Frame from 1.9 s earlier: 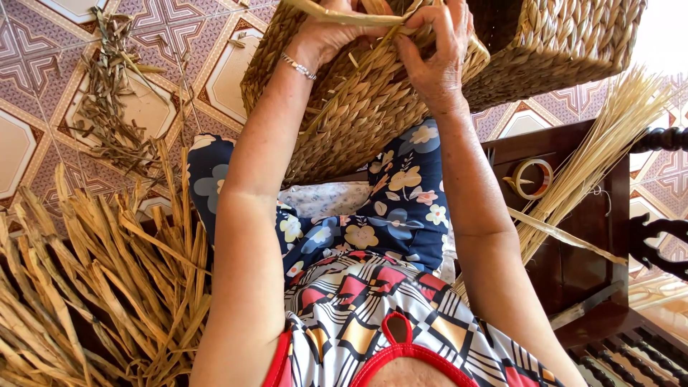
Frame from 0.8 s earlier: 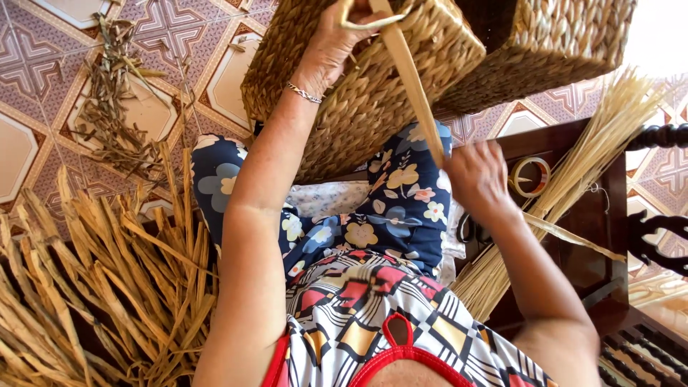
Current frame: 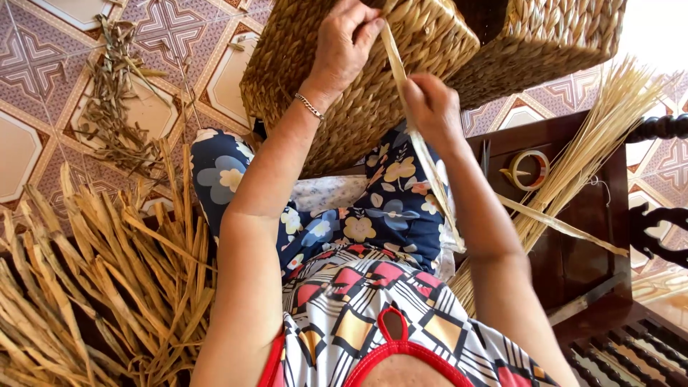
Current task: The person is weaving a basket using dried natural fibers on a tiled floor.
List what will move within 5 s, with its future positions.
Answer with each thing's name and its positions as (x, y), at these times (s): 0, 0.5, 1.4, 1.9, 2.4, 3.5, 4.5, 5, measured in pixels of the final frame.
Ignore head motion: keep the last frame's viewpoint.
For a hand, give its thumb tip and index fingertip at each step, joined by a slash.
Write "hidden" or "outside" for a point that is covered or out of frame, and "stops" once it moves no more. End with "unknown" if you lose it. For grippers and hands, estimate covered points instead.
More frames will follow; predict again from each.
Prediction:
long flat dried fiber strip: (417, 134) (382, 103) hidden hidden (331, 17) (349, 20) (323, 26) (399, 83)
right hand: (406, 93)/(404, 87) (378, 100)/(391, 118) (382, 30)/outside (385, 52)/outside (392, 47)/outside (394, 45)/outside (393, 48)/(393, 53) (453, 191)/(443, 182)

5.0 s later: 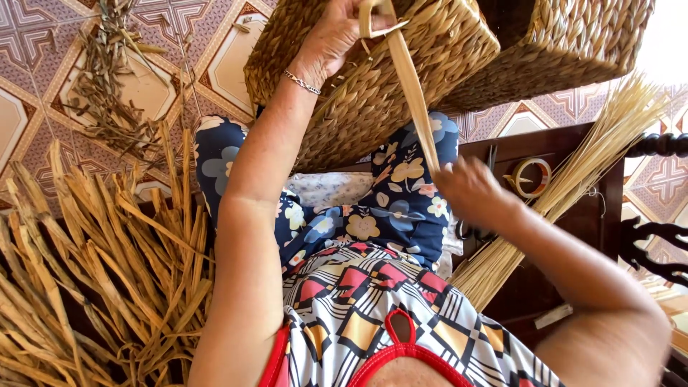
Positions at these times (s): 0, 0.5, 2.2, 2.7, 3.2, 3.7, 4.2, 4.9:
long flat dried fiber strip: (409, 81) (418, 120) hidden hidden (352, 10) (350, 17) (346, 18) (375, 13)
left hand: (387, 24)/(383, 6) (388, 24)/(387, 26) unknown
right hand: (454, 193)/(445, 184) (441, 201)/(447, 196) (396, 46)/outside (404, 50)/outside (405, 47)/outside (402, 49)/outside (401, 50)/outside (391, 49)/(397, 54)

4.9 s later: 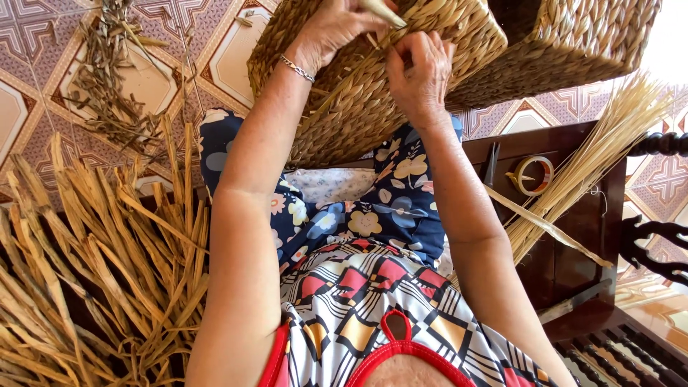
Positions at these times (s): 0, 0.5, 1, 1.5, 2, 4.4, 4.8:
long flat dried fiber strip: (382, 12) (395, 75) (424, 128) (386, 84) (379, 98) hidden outside
left hand: (390, 28)/(393, 10) (385, 35)/(382, 28) (388, 24)/(394, 20) (378, 32)/(379, 19) (377, 39)/(375, 30) unknown
right hand: (396, 49)/(403, 54) (433, 145)/(440, 147) (464, 231)/(468, 221) (384, 96)/(398, 110) (371, 110)/(385, 124) (405, 19)/outside (404, 16)/outside

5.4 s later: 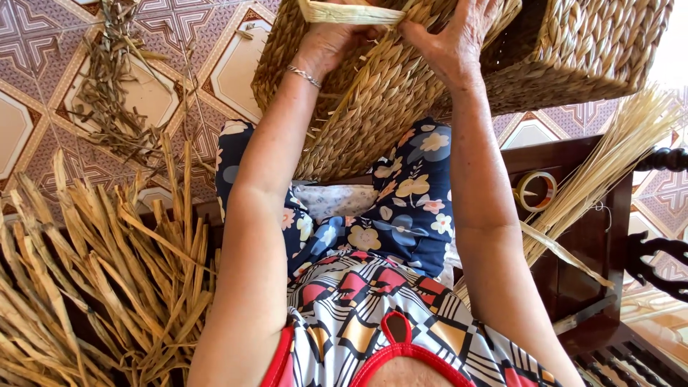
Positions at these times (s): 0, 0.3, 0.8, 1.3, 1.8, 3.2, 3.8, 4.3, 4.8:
long flat dried fiber strip: (349, 14) (349, 27) (353, 31) (358, 27) (359, 25) (430, 112) (400, 78) (407, 101) (380, 124)
left hand: (375, 18)/(375, 12) (374, 32)/(373, 12) (376, 25)/(382, 13) (386, 25)/(388, 29) (380, 21)/(387, 17) (389, 26)/(403, 11) (410, 20)/(397, 1) (394, 31)/(387, 35) (391, 49)/(379, 34)
right hand: (411, 31)/outside (410, 54)/outside (403, 46)/outside (416, 49)/outside (411, 39)/(419, 34) (479, 205)/(484, 204) (398, 92)/(411, 102) (408, 107)/(418, 126) (390, 101)/(393, 117)

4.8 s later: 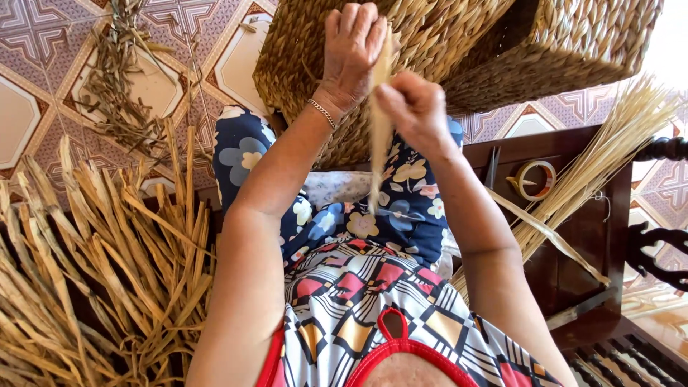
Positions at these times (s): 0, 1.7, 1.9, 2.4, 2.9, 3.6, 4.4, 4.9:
long flat dried fiber strip: (380, 113) (364, 11) (361, 17) (366, 22) (377, 26) (380, 55) (430, 110) (389, 69)
left hand: (391, 36)/(379, 20) outside (358, 20)/(357, 8) (372, 37)/(371, 13) (382, 36)/(382, 24) (382, 29)/(384, 21) (396, 38)/(392, 34) (384, 36)/(380, 31)
right hand: (391, 89)/(393, 105) (389, 39)/(408, 34) (389, 38)/(408, 32) (390, 42)/(404, 40) (395, 42)/(400, 37) (421, 96)/(430, 97) (479, 182)/(487, 172) (388, 85)/(402, 99)

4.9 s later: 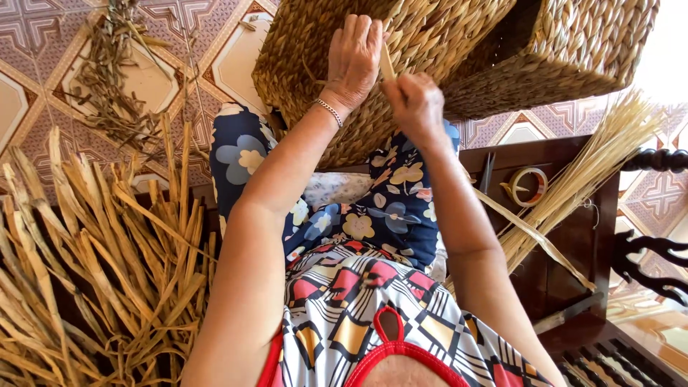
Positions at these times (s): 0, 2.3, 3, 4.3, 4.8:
long flat dried fiber strip: (387, 67) (362, 21) (362, 24) (355, 28) (362, 23)
left hand: (383, 32)/(379, 28) outside (362, 40)/(363, 28) (364, 48)/(366, 35) (365, 37)/(367, 35)
right hand: (385, 83)/(399, 97) (382, 44)/(398, 40) (372, 47)/(386, 46) (369, 53)/(378, 49) (381, 42)/(382, 43)

